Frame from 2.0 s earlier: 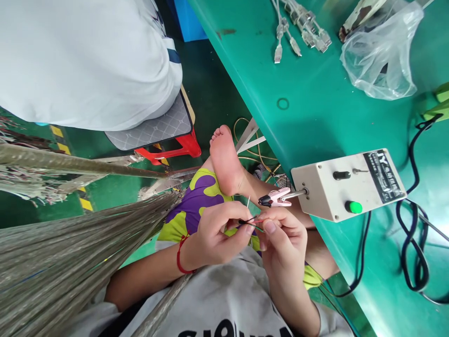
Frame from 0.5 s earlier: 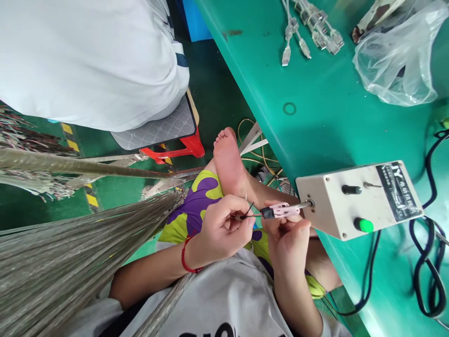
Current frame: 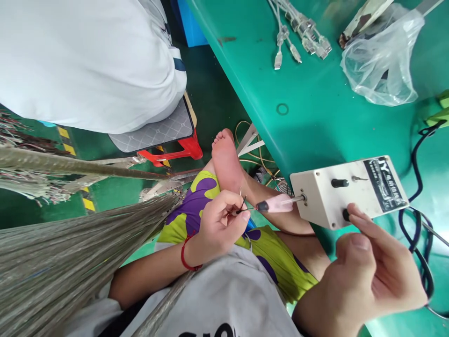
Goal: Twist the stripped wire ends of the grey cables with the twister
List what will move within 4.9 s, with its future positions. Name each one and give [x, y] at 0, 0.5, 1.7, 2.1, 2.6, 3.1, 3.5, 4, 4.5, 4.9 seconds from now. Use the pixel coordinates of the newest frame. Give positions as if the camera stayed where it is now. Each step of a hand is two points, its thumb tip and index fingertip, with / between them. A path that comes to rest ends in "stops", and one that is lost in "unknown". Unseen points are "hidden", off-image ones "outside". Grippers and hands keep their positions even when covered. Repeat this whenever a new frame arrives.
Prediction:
grey cable with stripped wire ends: [237, 212] [229, 225] [235, 229] [239, 229] [233, 227] [241, 252] [245, 255] [244, 252] [241, 240] [236, 223]
left hand: [250, 210]/[243, 215] [241, 226]/[237, 228] [248, 234]/[242, 236] [247, 233]/[243, 235] [244, 233]/[240, 229] [252, 261]/[249, 261] [251, 261]/[248, 263] [253, 261]/[248, 258] [247, 247]/[248, 245] [244, 232]/[238, 230]

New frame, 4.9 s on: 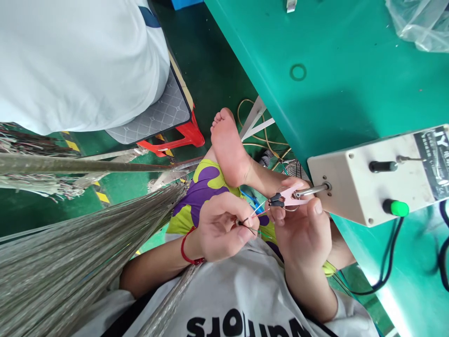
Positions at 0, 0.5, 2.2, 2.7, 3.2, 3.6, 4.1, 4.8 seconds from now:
grey cable with stripped wire ends: [244, 223] [247, 204] [232, 213] [256, 251] [256, 250] [255, 249] [255, 247] [261, 254]
left hand: [256, 235]/[248, 231] [256, 214]/[244, 209] [238, 225]/[237, 221] [264, 264]/[265, 260] [267, 264]/[261, 259] [266, 264]/[263, 261] [266, 263]/[263, 258] [267, 266]/[267, 263]

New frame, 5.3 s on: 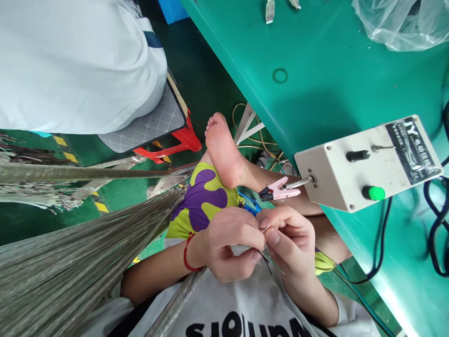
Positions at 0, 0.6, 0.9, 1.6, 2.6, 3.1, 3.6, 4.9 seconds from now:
grey cable with stripped wire ends: [258, 250] [256, 248] [239, 222] [236, 203] [238, 203] [235, 201] [224, 201] [238, 199]
left hand: [262, 254]/[260, 257] [261, 254]/[261, 256] [251, 223]/[249, 225] [251, 204]/[247, 206] [254, 204]/[248, 208] [250, 203]/[244, 207] [240, 204]/[231, 207] [251, 202]/[248, 206]
right hand: [267, 230]/[262, 230] [291, 217]/[284, 237] [270, 215]/[259, 215] [300, 180]/[269, 176] unknown

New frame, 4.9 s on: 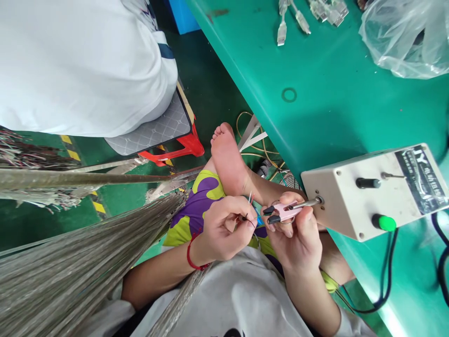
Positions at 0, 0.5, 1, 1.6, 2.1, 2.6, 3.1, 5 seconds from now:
grey cable with stripped wire ends: [243, 217] [242, 221] [228, 221] [252, 267] [260, 266] [231, 232] [240, 221] [228, 220]
left hand: [257, 222]/[253, 225] [255, 225]/[253, 229] [248, 225]/[237, 230] [262, 282]/[265, 277] [266, 275]/[266, 278] [246, 235]/[243, 239] [253, 220]/[249, 225] [243, 224]/[240, 223]

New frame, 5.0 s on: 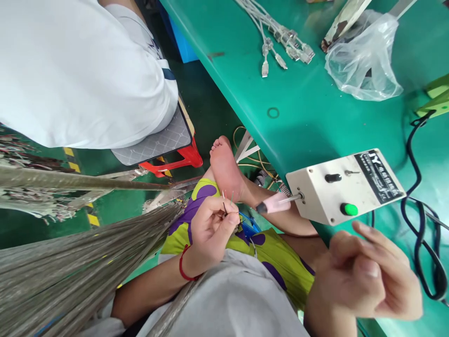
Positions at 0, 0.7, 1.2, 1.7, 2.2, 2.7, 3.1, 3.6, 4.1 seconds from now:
grey cable with stripped wire ends: [224, 213] [229, 216] [233, 212] [236, 213] [235, 213] [230, 223] [243, 234] [234, 228] [233, 216]
left hand: [237, 215]/[235, 216] [244, 217]/[238, 218] [249, 214]/[242, 216] [250, 215]/[245, 217] [247, 214]/[244, 217] [244, 229]/[242, 228] [250, 241]/[246, 240] [248, 233]/[242, 232] [247, 216]/[240, 216]

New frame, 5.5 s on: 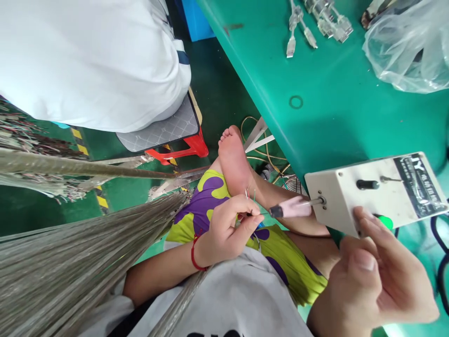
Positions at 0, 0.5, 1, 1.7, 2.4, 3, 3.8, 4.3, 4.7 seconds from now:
grey cable with stripped wire ends: [246, 214] [247, 215] [238, 217] [274, 287] [271, 280] [247, 234] [252, 236] [244, 220] [249, 219]
left hand: [260, 218]/[257, 219] [261, 218]/[258, 219] [255, 221]/[251, 221] [291, 315]/[277, 305] [287, 302]/[279, 302] [263, 236]/[256, 236] [267, 239]/[259, 243] [261, 224]/[251, 224] [264, 222]/[257, 223]
right hand: [313, 234]/[296, 212] [348, 234]/[336, 198] unknown

